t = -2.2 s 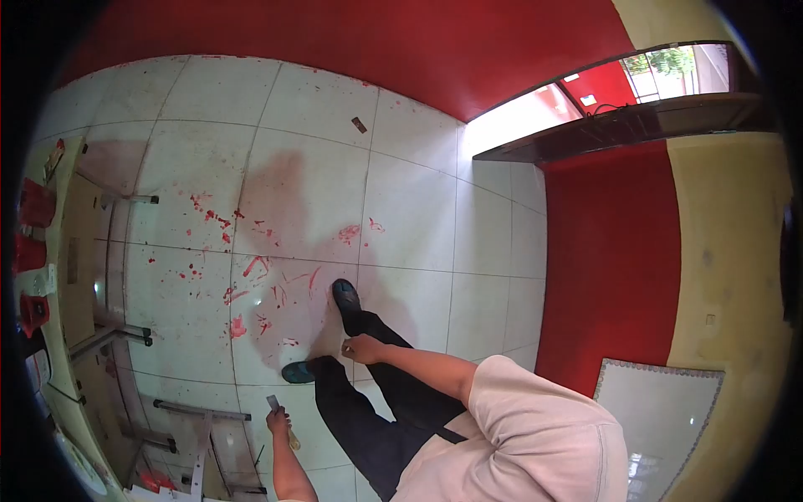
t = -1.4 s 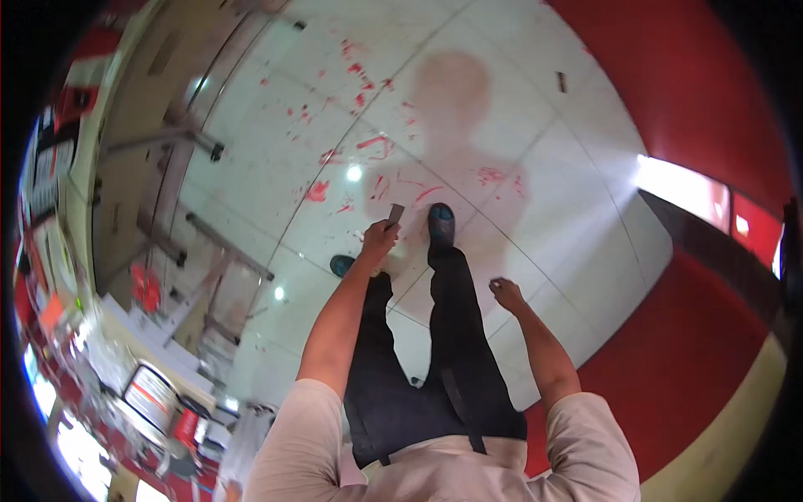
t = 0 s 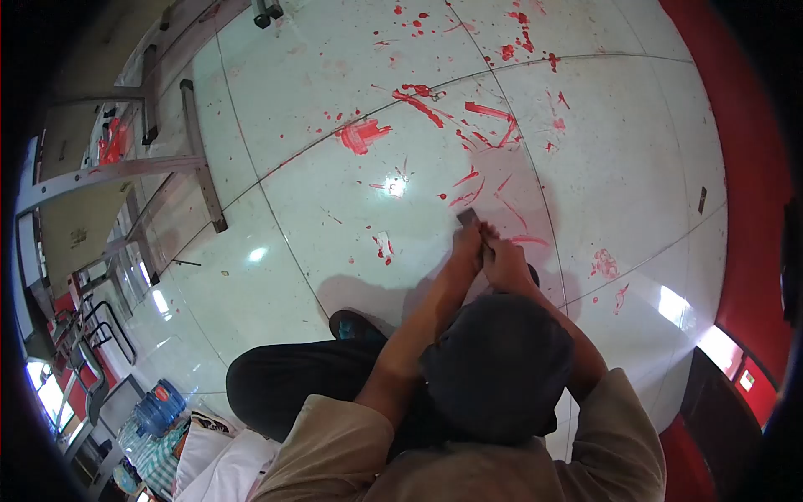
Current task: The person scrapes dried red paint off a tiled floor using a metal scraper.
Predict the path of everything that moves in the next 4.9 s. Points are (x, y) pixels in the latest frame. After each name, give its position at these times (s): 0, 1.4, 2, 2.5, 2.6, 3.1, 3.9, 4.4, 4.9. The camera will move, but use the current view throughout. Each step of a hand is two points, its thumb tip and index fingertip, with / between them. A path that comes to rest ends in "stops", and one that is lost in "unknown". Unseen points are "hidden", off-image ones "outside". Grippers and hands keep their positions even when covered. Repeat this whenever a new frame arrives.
metal paint scraper: (474, 228) (449, 213) (474, 198) (484, 207) (479, 185) (486, 218) (478, 187) (486, 183) (487, 195)
left hand: (475, 213)/(485, 222) (455, 202)/(466, 207) (481, 192)/(488, 197) (486, 196)/(497, 206) (484, 178)/(494, 185) (484, 207)/(490, 214) (477, 175)/(488, 182) (484, 173)/(496, 183) (485, 173)/(497, 185)
right hand: (484, 240)/(480, 226) (465, 237)/(464, 227) (488, 216)/(487, 211) (495, 223)/(492, 221) (493, 214)/(492, 208) (495, 239)/(496, 226) (493, 204)/(492, 208) (494, 210)/(499, 198) (495, 210)/(496, 210)

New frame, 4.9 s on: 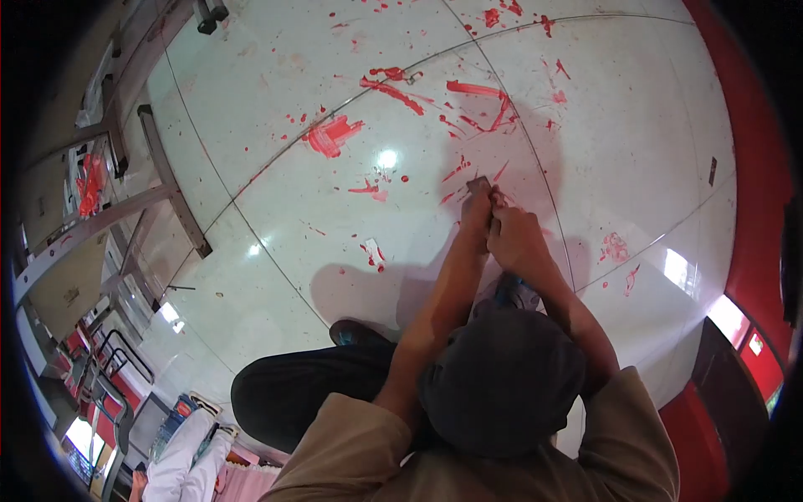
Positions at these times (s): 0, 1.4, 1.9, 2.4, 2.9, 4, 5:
metal paint scraper: (482, 193) (465, 202) (460, 184) (436, 201) (399, 215) (368, 198) (373, 215)
left hand: (477, 165)/(493, 178) (468, 177)/(474, 184) (463, 170)/(473, 180) (437, 183)/(452, 193) (402, 195)/(417, 201) (374, 182)/(381, 188) (378, 201)/(388, 197)
right hand: (492, 213)/(493, 212) (474, 219)/(476, 218) (474, 214)/(477, 215) (443, 237)/(445, 228) (405, 240)/(411, 237) (379, 226)/(380, 205) (375, 240)/(383, 235)

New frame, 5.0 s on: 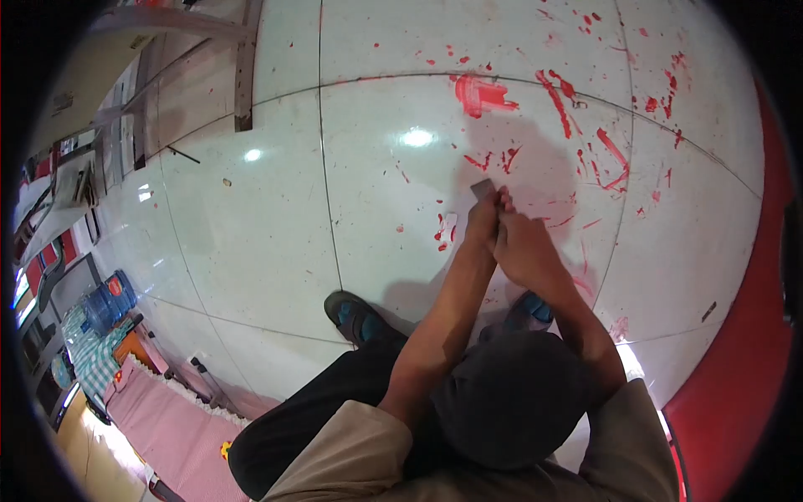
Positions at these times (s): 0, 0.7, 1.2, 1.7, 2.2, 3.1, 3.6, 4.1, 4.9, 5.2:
metal paint scraper: (488, 197) (483, 170) (472, 187) (480, 183) (470, 166) (509, 200) (516, 191) stops
left hand: (487, 185)/(500, 187) (491, 163)/(498, 172) (473, 169)/(480, 181) (486, 167)/(490, 176) (480, 158)/(482, 164) (511, 180)/(520, 193) (522, 179)/(527, 186) (524, 177)/(531, 186) (526, 184)/(530, 186) (513, 175)/(527, 189)
right hand: (497, 225)/(499, 223) (493, 203)/(496, 204) (476, 218)/(483, 192) (487, 221)/(495, 190) (472, 206)/(491, 168) (519, 233)/(519, 231) (527, 222)/(522, 228) (527, 222)/(525, 219) (531, 222)/(529, 210) (535, 220)/(532, 206)

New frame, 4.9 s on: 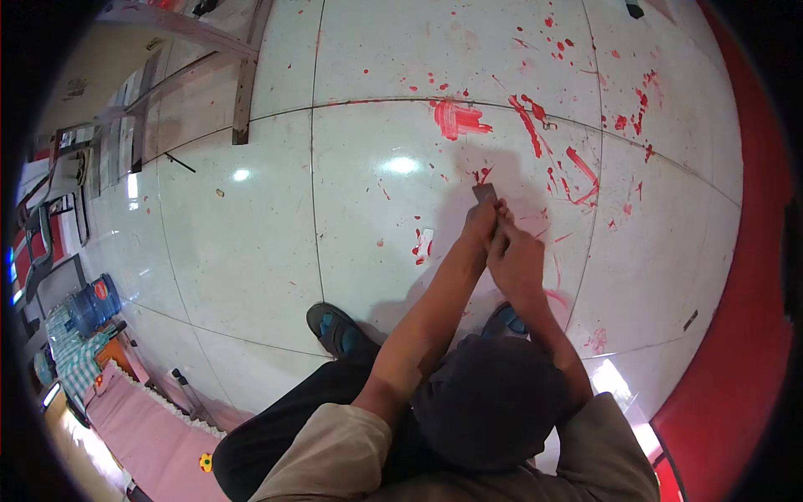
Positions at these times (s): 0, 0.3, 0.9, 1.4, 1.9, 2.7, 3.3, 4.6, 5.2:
metal paint scraper: (489, 203) (488, 201) (495, 198) (502, 206) (498, 205) (490, 193) (495, 180) (490, 176) (488, 185)
left hand: (497, 199)/(501, 201) (486, 192)/(499, 204) (492, 184)/(503, 196) (495, 188)/(508, 201) (492, 188)/(503, 202) (486, 184)/(495, 199) (490, 173)/(504, 186) (488, 168)/(499, 184) (486, 174)/(504, 192)
right hand: (499, 231)/(498, 221) (503, 229)/(501, 217) (510, 224)/(507, 214) (515, 230)/(511, 231) (511, 232)/(508, 232) (502, 226)/(499, 224) (512, 206)/(508, 200) (504, 208)/(505, 188) (506, 209)/(503, 199)

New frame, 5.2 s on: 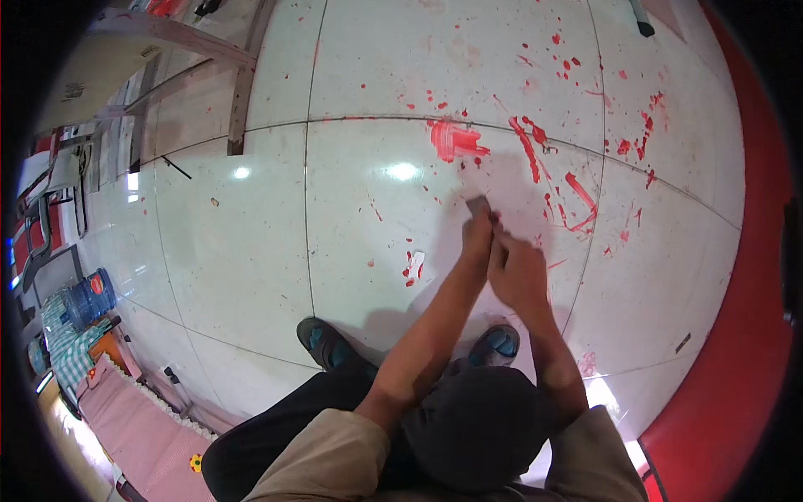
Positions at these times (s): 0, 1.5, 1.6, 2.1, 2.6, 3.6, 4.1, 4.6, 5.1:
metal paint scraper: (482, 212) (464, 227) (464, 209) (459, 225) (444, 218) (418, 270) (422, 289) (416, 301) (417, 306)
left hand: (481, 199)/(498, 217) (466, 214)/(470, 221) (469, 199)/(471, 205) (457, 208)/(469, 223) (447, 199)/(453, 212) (419, 251)/(427, 266) (418, 268)/(430, 282) (410, 279)/(425, 292) (412, 282)/(426, 295)
right hand: (497, 242)/(496, 230) (473, 254)/(472, 247) (474, 239)/(472, 235) (465, 254)/(464, 243) (450, 245)/(451, 240) (431, 307)/(430, 296) (435, 324)/(427, 310) (437, 333)/(429, 317) (433, 339)/(430, 325)

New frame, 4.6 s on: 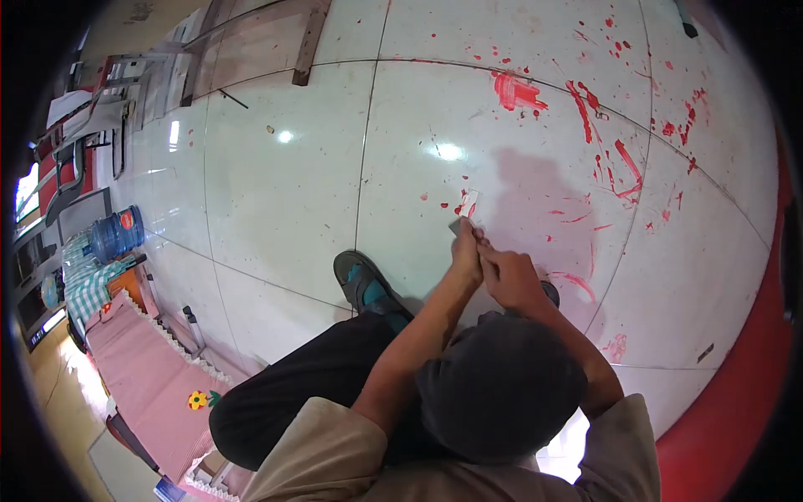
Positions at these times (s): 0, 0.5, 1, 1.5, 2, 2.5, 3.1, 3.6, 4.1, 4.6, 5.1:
metal paint scraper: (467, 233) (467, 238) (529, 226) (523, 232) (502, 233) (481, 225) (475, 234) (469, 238) (463, 215) (471, 207) (451, 217)
paint-stained strip of tape: (468, 202) (468, 202) (464, 203) (432, 178) (440, 199) (429, 188) stops
left hand: (461, 216)/(475, 230) (464, 217)/(476, 233) (459, 197)/(455, 203) (434, 184)/(431, 184) (418, 207)/(421, 196) (467, 215)/(495, 227) (472, 229)/(484, 231) (467, 224)/(480, 228) (460, 201)/(475, 210) (466, 192)/(483, 207) (441, 205)/(458, 214)
right hand: (488, 263)/(480, 248) (482, 271)/(480, 257) (538, 257)/(538, 235) (533, 258)/(531, 238) (514, 257)/(510, 240) (495, 249)/(491, 237) (483, 259)/(483, 255) (476, 260)/(477, 252) (467, 242)/(468, 235) (475, 235)/(476, 230) (446, 240)/(449, 235)

